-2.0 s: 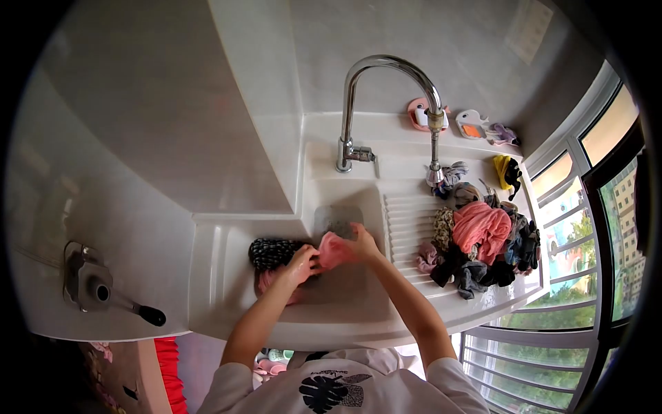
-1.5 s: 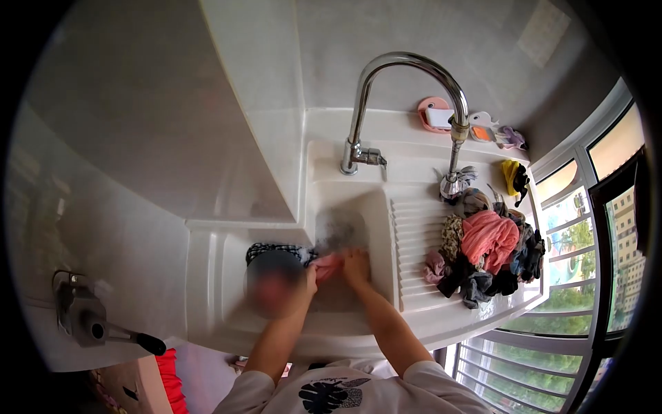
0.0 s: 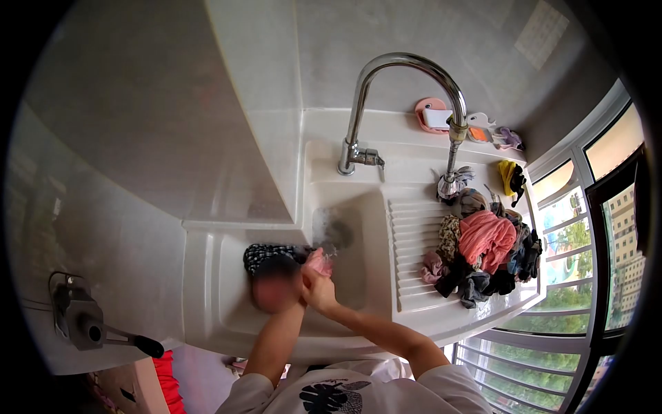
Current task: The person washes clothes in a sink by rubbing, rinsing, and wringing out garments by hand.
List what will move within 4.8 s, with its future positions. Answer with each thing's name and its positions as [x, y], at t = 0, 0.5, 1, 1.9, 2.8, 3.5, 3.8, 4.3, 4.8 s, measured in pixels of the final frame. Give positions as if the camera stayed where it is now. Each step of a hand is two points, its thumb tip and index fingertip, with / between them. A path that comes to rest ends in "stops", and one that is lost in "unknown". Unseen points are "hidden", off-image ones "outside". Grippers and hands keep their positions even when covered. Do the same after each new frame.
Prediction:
small pink garment: [319, 263] [323, 259] [316, 264] [322, 266] [324, 259] [318, 264] [313, 264] [328, 266] [340, 262]
left hand: [316, 254]/[325, 257] [315, 256]/[323, 255] [317, 248]/[324, 251] [321, 267]/[323, 262] [310, 246]/[316, 248] [317, 251]/[321, 254] [320, 246]/[329, 248] [321, 279]/[323, 271] [331, 262]/[339, 253]
right hand: [301, 276]/[304, 272] [333, 260]/[335, 252] [298, 286]/[302, 281] [333, 267]/[339, 252] [333, 244]/[338, 240] [297, 281]/[304, 282] [318, 248]/[321, 251] [333, 272]/[337, 253] [348, 261]/[348, 257]

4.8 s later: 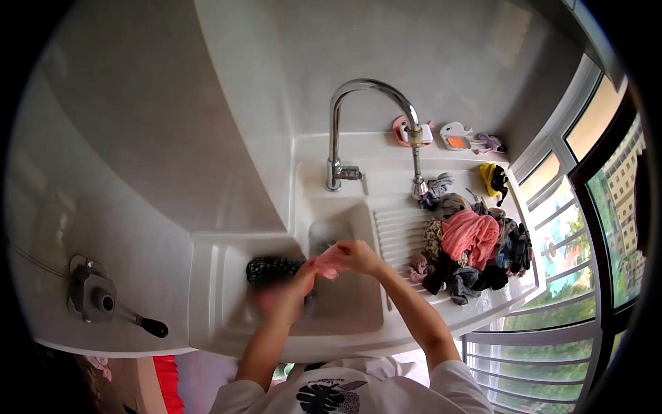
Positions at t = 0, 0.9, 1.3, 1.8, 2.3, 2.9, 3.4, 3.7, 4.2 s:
small pink garment: [328, 262] [342, 272] [391, 258] [446, 238] [489, 220] stops
black and white checked garment: [272, 270] [272, 270] [272, 270] [272, 270] [285, 274] [312, 266] [337, 255] [341, 243] [338, 252]
pink garment: [268, 299] [268, 299] [268, 299] [268, 299] [268, 299] [268, 299] [268, 299] [281, 306] [268, 283]
left hand: [324, 268]/[331, 261] [337, 271]/[353, 259] [327, 253]/[326, 252] [352, 278]/[352, 263] [267, 270]/[264, 255] [304, 264]/[304, 250] [306, 269]/[296, 254] [287, 307]/[290, 292] [311, 291]/[318, 274]
right hand: [334, 261]/[335, 259] [333, 283]/[334, 280] [327, 269]/[329, 266] [353, 276]/[358, 269] [483, 225]/[507, 213] [325, 280]/[322, 248] [360, 231]/[349, 218] [356, 226]/[346, 212] [361, 226]/[342, 212]

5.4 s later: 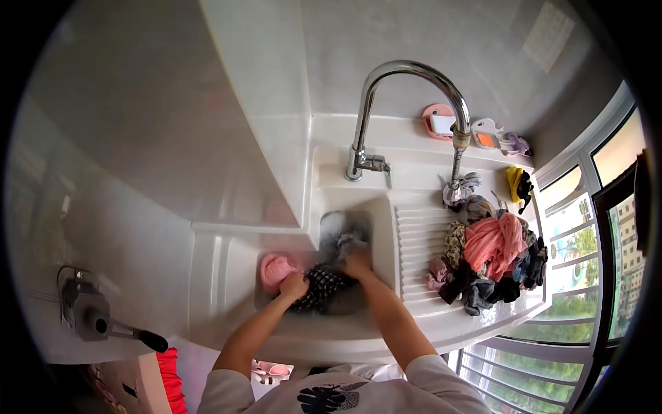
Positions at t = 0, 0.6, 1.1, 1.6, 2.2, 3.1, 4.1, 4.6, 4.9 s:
black and white checked garment: [324, 284] [326, 287] [322, 264] [321, 279] [324, 289] [323, 287] [323, 291] [346, 287] [332, 277]
left hand: [312, 284]/[303, 282] [303, 296]/[299, 279] [286, 276]/[285, 259] [340, 319]/[337, 315] [314, 274]/[302, 269] [310, 255]/[316, 255] [314, 274]/[310, 265] [317, 264]/[327, 261] [315, 251]/[310, 250]
right hand: [340, 265]/[342, 250] [344, 256]/[347, 250] [378, 202]/[382, 194] [360, 293]/[366, 288] [336, 260]/[346, 250] [342, 261]/[347, 253] [342, 270]/[344, 258] [301, 275]/[306, 273] [342, 245]/[346, 245]

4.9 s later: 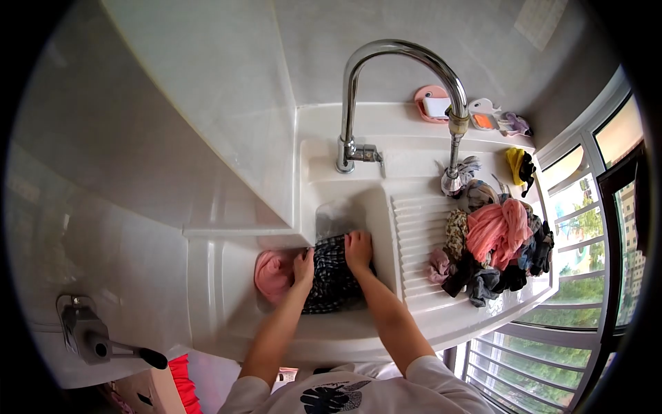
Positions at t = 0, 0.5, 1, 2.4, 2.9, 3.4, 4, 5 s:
black and white checked garment: [330, 275] [329, 290] [345, 284] [307, 289] [301, 276] [308, 281] [318, 279] [330, 286]
left hand: [311, 249]/[306, 247] [316, 264]/[315, 257] [312, 248]/[324, 250] [326, 285]/[323, 290] [315, 250]/[325, 254] [320, 251]/[327, 252] [315, 259]/[323, 263] [332, 277]/[322, 269]
right hand: [338, 240]/[343, 240] [338, 262]/[336, 248] [299, 274]/[304, 274] [343, 252]/[345, 247] [321, 263]/[326, 256] [336, 251]/[339, 251] [340, 262]/[339, 252] [331, 251]/[334, 238]

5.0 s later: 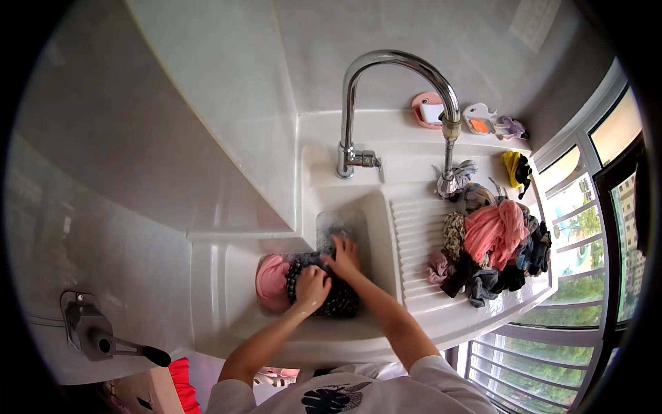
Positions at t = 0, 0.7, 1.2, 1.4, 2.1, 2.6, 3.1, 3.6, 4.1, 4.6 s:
black and white checked garment: [331, 289] [331, 266] [351, 253] [346, 276] [328, 293] [326, 288] [325, 293] [321, 291] [322, 289] [328, 264]
left hand: [332, 280]/[323, 272] [332, 285]/[325, 249] [323, 299]/[331, 273] [306, 287]/[319, 270] [316, 273]/[304, 265] [308, 252]/[313, 251] [316, 260]/[323, 265] [306, 289]/[298, 267] [316, 273]/[308, 275] [315, 258]/[330, 260]
right hand: [331, 254]/[335, 242] [315, 250]/[318, 242] [364, 250]/[371, 230] [359, 225]/[362, 213] [336, 269]/[335, 254] [327, 268]/[333, 252] [314, 259]/[323, 251] [345, 265]/[347, 248] [341, 271]/[342, 263] [306, 273]/[317, 270]

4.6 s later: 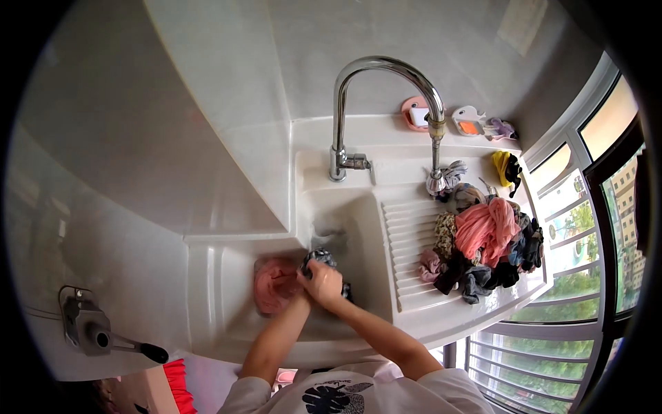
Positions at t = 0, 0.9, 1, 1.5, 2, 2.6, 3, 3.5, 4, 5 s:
black and white checked garment: [323, 265] [328, 293] [325, 289] [328, 274] [323, 282] [328, 291] [337, 278] [318, 272] [288, 279] [338, 259]
left hand: [310, 260]/[324, 262] [315, 267]/[313, 262] [303, 260]/[310, 260] [311, 263]/[326, 260] [314, 262]/[307, 259] [311, 257]/[315, 259] [320, 259]/[329, 253] [279, 263]/[283, 264] [330, 311]/[320, 284] [304, 263]/[300, 247]
right hand: [300, 273]/[312, 270] [337, 279]/[335, 267] [331, 267]/[331, 253] [305, 276]/[312, 271] [324, 260]/[330, 242] [328, 264]/[333, 252] [299, 271]/[308, 274] [340, 219]/[348, 212] [330, 282]/[322, 267] [337, 257]/[333, 239]

